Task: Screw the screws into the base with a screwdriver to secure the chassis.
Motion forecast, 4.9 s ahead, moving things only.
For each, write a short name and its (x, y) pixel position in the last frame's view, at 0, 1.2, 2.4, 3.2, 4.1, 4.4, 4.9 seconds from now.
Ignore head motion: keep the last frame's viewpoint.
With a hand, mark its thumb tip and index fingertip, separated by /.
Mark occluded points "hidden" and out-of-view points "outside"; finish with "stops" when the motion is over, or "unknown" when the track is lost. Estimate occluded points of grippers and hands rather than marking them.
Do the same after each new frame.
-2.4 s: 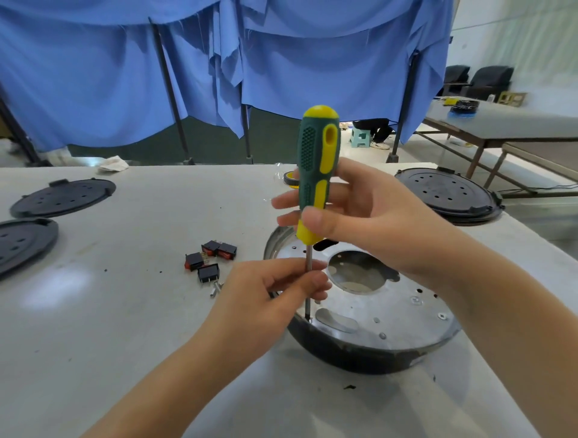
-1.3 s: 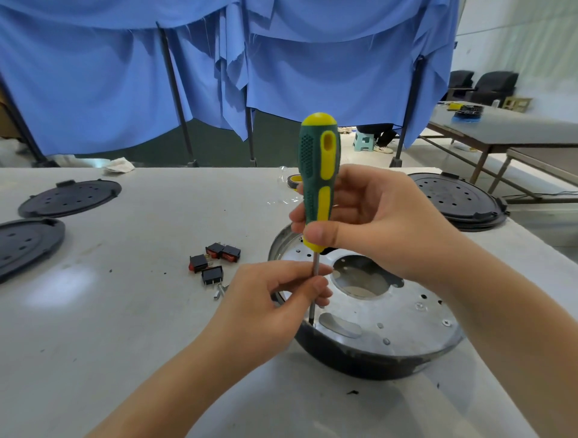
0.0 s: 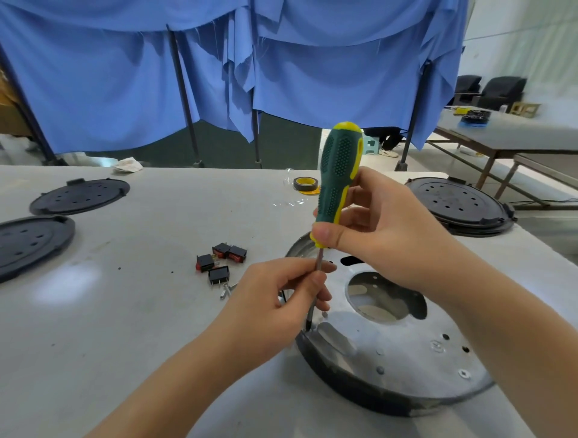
green and yellow screwdriver: (332, 206) (327, 207) (366, 186) (401, 230) (436, 228) (429, 228) (418, 234)
round black base with metal chassis: (393, 321) (386, 319) (378, 313) (367, 346) (369, 294) (349, 276) (335, 283)
long silver screw: (308, 330) (308, 330) (288, 323) (277, 291) (333, 235) (333, 228) (340, 233)
left hand: (320, 273)/(340, 270) (291, 280)/(303, 237) (276, 268)/(293, 239) (266, 279)/(289, 252) (289, 259)/(273, 235) (294, 275)/(288, 246) (248, 269)/(267, 237)
right hand: (308, 228)/(316, 191) (307, 232)/(296, 207) (352, 183)/(340, 175) (367, 254)/(381, 240) (427, 236)/(437, 232) (421, 238)/(427, 233) (387, 246)/(411, 250)

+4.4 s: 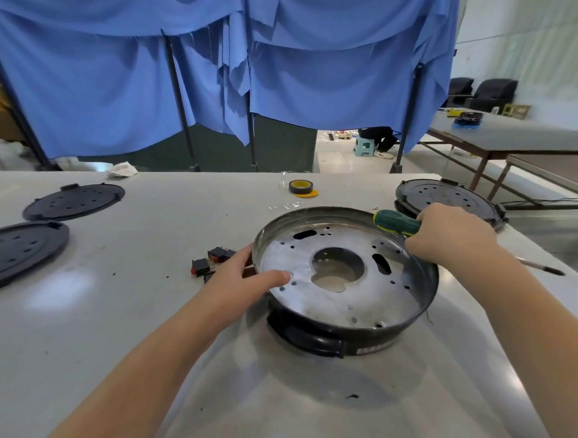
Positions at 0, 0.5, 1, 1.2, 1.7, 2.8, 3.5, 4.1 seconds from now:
green and yellow screwdriver: (422, 229) (411, 236) (411, 237) (414, 237) (422, 230) (408, 192) (447, 163) (483, 141)
round black base with metal chassis: (343, 278) (330, 286) (328, 285) (331, 283) (335, 276) (338, 228) (373, 214) (387, 201)
long silver screw: (327, 231) (334, 236) (341, 237) (347, 236) (352, 231) hidden hidden hidden
left hand: (289, 278)/(283, 249) (243, 273)/(261, 240) (252, 255)/(262, 238) (275, 252)/(269, 229) (316, 345)/(305, 332) (227, 219)/(238, 198) (215, 293)/(222, 295) (227, 290)/(232, 292)
right hand: (414, 240)/(420, 234) (381, 248)/(405, 252) (395, 249)/(406, 254) (402, 248)/(412, 252) (393, 239)/(415, 246) (358, 210)/(369, 215) (392, 167)/(418, 181) (434, 137)/(434, 158)

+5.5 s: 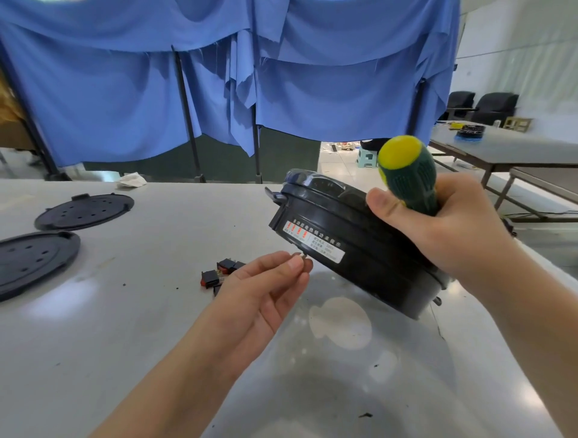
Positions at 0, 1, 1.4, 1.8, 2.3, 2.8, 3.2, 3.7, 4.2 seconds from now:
green and yellow screwdriver: (418, 191) (416, 194) (420, 194) (427, 192) (425, 194) (424, 194) (416, 202) (409, 212) (409, 256)
round black base with metal chassis: (361, 242) (358, 244) (360, 245) (362, 246) (362, 246) (361, 246) (361, 247) (361, 250) (372, 279)
left hand: (300, 270)/(299, 258) (293, 265)/(288, 255) (296, 268)/(297, 260) (302, 271)/(306, 264) (304, 278)/(305, 263) (303, 268)/(312, 269) (298, 265)/(306, 263) (291, 259)/(298, 263) (292, 249)/(315, 313)
right hand: (369, 194)/(406, 221) (368, 202)/(399, 219) (370, 203)/(404, 220) (379, 202)/(399, 214) (379, 208)/(398, 219) (378, 205)/(410, 223) (369, 208)/(422, 231) (356, 220)/(383, 236) (356, 280)/(382, 278)

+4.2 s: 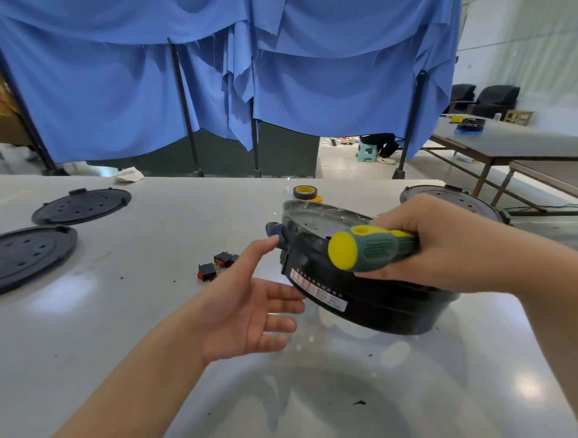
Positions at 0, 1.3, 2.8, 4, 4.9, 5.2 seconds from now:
green and yellow screwdriver: (402, 246) (354, 341) (375, 295) (373, 302) stops
round black base with metal chassis: (366, 269) (357, 301) (362, 302) stops
long silver screw: hidden (250, 289) (263, 253) (302, 324) (304, 329) (307, 326)
left hand: (287, 240)/(310, 303) (295, 287)/(264, 354) (260, 244)/(257, 245) (314, 308)/(306, 313) (323, 308)/(315, 320) (330, 303)/(324, 310)
right hand: (350, 270)/(375, 269) (337, 369)/(360, 352) (344, 327)/(369, 323) (346, 323)/(370, 319) stops

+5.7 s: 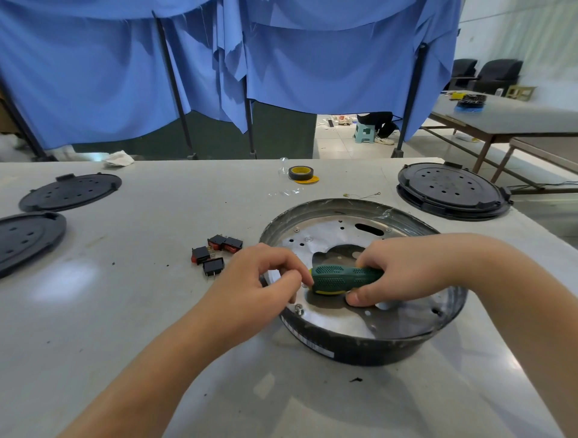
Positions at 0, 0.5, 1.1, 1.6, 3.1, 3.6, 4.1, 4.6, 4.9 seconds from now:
green and yellow screwdriver: (370, 280) (369, 280) (370, 278) (320, 277) (319, 285) (320, 265) (298, 232) (272, 226) (282, 236)
left hand: (296, 273)/(319, 283) (296, 271)/(299, 304) (301, 271)/(307, 285) (266, 241)/(274, 227) (263, 240)/(272, 220) (277, 254)/(289, 239) (290, 235)/(288, 227) (262, 232)/(253, 233) (282, 246)/(265, 238)
right hand: (340, 299)/(365, 296) (340, 300)/(364, 295) (340, 297)/(365, 294) (293, 295)/(313, 295) (290, 303)/(312, 300) (300, 281)/(282, 253) (298, 246)/(295, 220) (289, 301)/(286, 302) (293, 308)/(293, 308)

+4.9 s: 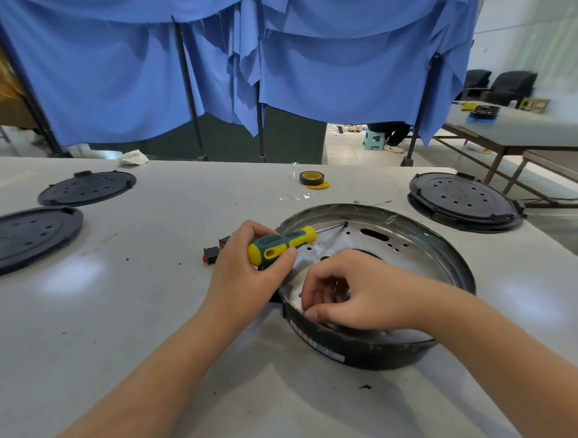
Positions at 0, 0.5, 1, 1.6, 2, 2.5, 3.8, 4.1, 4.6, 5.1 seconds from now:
green and yellow screwdriver: (294, 239) (295, 240) (290, 231) (303, 197) (355, 175) (337, 198) (329, 203) (331, 203) (322, 199) (320, 200)
left hand: (294, 250)/(278, 241) (296, 253)/(280, 239) (280, 231)/(273, 233) (267, 209)/(281, 200) (281, 263)/(277, 216) (281, 257)/(277, 216) (285, 236)/(289, 220) (322, 242)/(323, 229) (343, 218)/(312, 179) (313, 207)/(340, 165)
right hand: (304, 312)/(304, 311) (303, 304)/(298, 305) (326, 237)/(321, 206) (333, 223)/(320, 234) (335, 216)/(327, 220) (315, 242)/(314, 243) (303, 269)/(318, 252) (299, 271)/(317, 251) (289, 279)/(314, 251) (309, 263)/(294, 250)

